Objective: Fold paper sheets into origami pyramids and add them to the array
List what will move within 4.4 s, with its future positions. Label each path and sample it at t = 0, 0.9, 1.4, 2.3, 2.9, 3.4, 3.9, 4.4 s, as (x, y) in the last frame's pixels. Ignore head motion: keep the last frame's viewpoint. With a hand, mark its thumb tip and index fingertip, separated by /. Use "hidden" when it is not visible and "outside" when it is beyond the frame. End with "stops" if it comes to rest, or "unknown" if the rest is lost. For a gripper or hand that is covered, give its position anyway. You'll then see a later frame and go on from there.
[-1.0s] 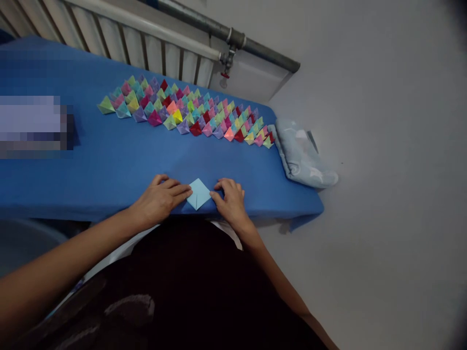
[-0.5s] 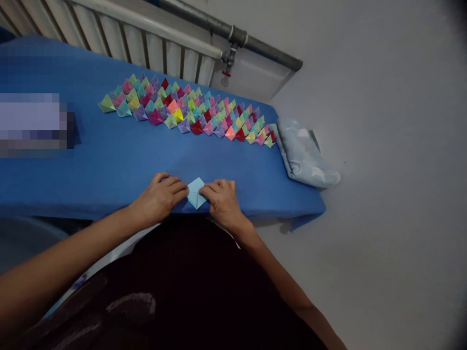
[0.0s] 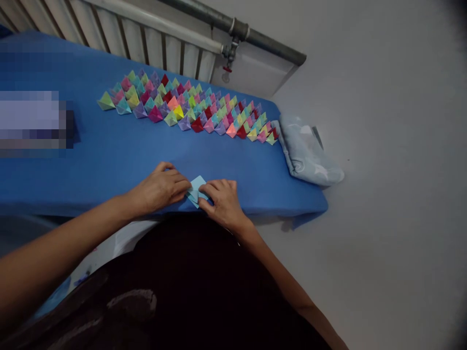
left hand: (185, 189)/(189, 189) (188, 187)/(186, 189) (191, 184)/(184, 186) (192, 183)/(184, 181) (182, 191)/(196, 190) (180, 191)/(185, 193) (192, 182)/(207, 171) (189, 183)/(194, 182)
right hand: (200, 196)/(199, 192) (199, 188)/(197, 189) (199, 185)/(200, 191) (199, 186)/(195, 181) (198, 188)/(197, 178) (199, 186)/(196, 179) (205, 188)/(202, 177) (222, 190)/(218, 181)

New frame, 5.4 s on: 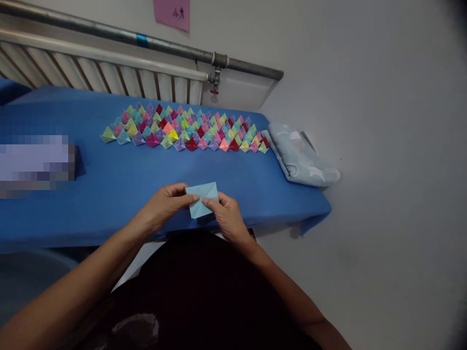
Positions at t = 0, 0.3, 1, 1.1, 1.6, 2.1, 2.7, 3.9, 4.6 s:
light blue folded paper: (202, 199) (199, 199) (195, 208) (196, 209) (198, 205) (198, 205) (199, 205) (195, 205) (196, 202)
left hand: (201, 197)/(194, 200) (195, 198)/(192, 200) (184, 210)/(191, 211) (185, 214)/(192, 211) (187, 207)/(186, 208) (189, 203)/(183, 205) (189, 203)/(184, 204) (176, 222)/(196, 215) (187, 224)/(200, 210)
right hand: (203, 196)/(200, 199) (201, 198)/(199, 204) (200, 213)/(193, 211) (202, 217)/(196, 212) (208, 211)/(207, 214) (208, 207)/(210, 215) (208, 208)/(211, 215) (195, 223)/(194, 204) (195, 226)/(194, 204)

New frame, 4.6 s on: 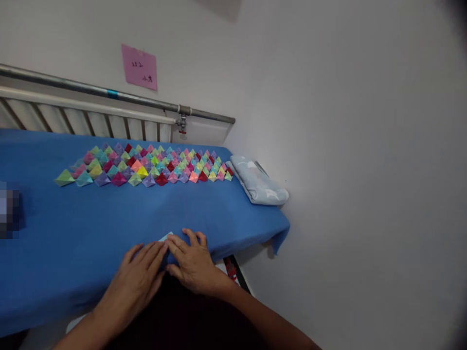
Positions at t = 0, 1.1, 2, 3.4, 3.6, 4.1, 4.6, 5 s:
light blue folded paper: (166, 239) (170, 238) (157, 243) (160, 257) (159, 257) (161, 240) (164, 230) (159, 230)
left hand: (157, 267)/(171, 247) (166, 260)/(171, 245) (153, 245)/(148, 248) (158, 252)/(158, 257) (160, 252)/(158, 250) (156, 247)/(153, 251) (153, 237)/(155, 240) (150, 232)/(154, 222)
right hand: (166, 267)/(165, 241) (185, 256)/(172, 246) (171, 247)/(168, 240) (167, 253)/(164, 255) (166, 252)/(161, 251) (169, 241)/(170, 231) (164, 233)/(163, 227) (165, 229)/(160, 223)

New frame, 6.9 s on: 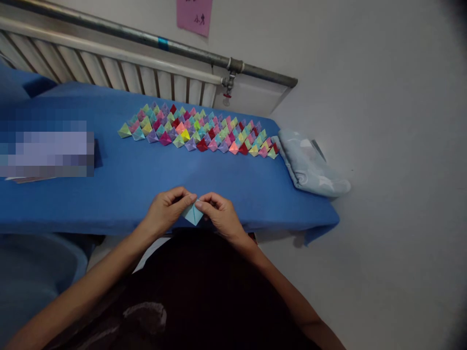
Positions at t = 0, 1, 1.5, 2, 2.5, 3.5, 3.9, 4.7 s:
light blue folded paper: (194, 212) (191, 203) (191, 213) (194, 211) stops
left hand: (198, 195)/(192, 205) (193, 187)/(184, 199) (203, 199)/(191, 205) (183, 211)/(191, 208) (189, 220)/(192, 218) (187, 218)/(192, 215) (190, 219)/(193, 211) (194, 212)/(196, 212)
right hand: (195, 203)/(198, 207) (188, 210)/(195, 218) (198, 216)/(189, 213) (199, 217)/(192, 213) (200, 225)/(196, 214) (202, 219)/(198, 215) (202, 216)/(198, 215) (203, 211)/(201, 213)

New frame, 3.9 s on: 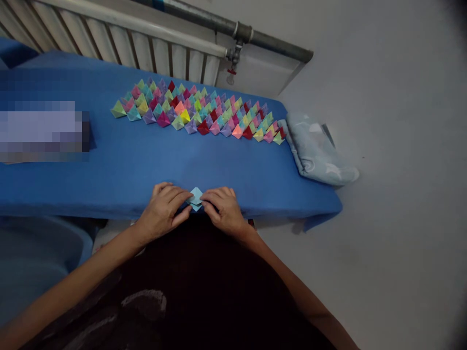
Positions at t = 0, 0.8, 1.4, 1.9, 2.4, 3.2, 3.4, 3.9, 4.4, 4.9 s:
left hand: (190, 205)/(194, 197) (195, 198)/(197, 198) (195, 192)/(192, 199) (195, 191)/(190, 197) (189, 192)/(186, 193) (193, 200)/(197, 196) (195, 206)/(200, 198) (190, 211)/(197, 202) (196, 187)/(202, 186) (197, 191)/(193, 187)
right hand: (203, 202)/(199, 201) (205, 197)/(201, 199) (204, 193)/(205, 199) (205, 192)/(205, 198) (205, 192)/(207, 199) (205, 193)/(205, 197) (206, 194)/(206, 196) (208, 195)/(206, 197) (208, 195)/(207, 197) (222, 187)/(222, 186)

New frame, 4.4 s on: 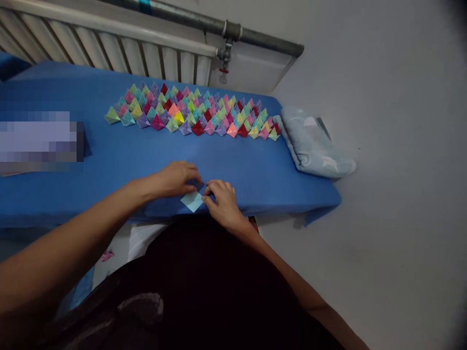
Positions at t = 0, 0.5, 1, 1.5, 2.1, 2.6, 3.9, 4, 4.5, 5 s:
light blue folded paper: (193, 200) (193, 192) (202, 184) (199, 190) (198, 194) (197, 194) (200, 192) (200, 192) stops
left hand: (192, 188)/(199, 186) (192, 192)/(189, 188) (201, 186)/(194, 180) (197, 190)/(196, 191) (190, 197)/(198, 195) (190, 197)/(195, 194) (197, 190)/(192, 195) (196, 189)/(192, 194) (197, 188)/(191, 189) (188, 187)/(189, 185)
right hand: (205, 195)/(204, 197) (218, 186)/(218, 185) (201, 193)/(204, 197) (201, 191)/(203, 196) (201, 202)/(199, 197) (203, 200)/(201, 199) (204, 192)/(205, 197) (204, 192)/(205, 197) (204, 192)/(206, 197) (205, 193)/(200, 194)

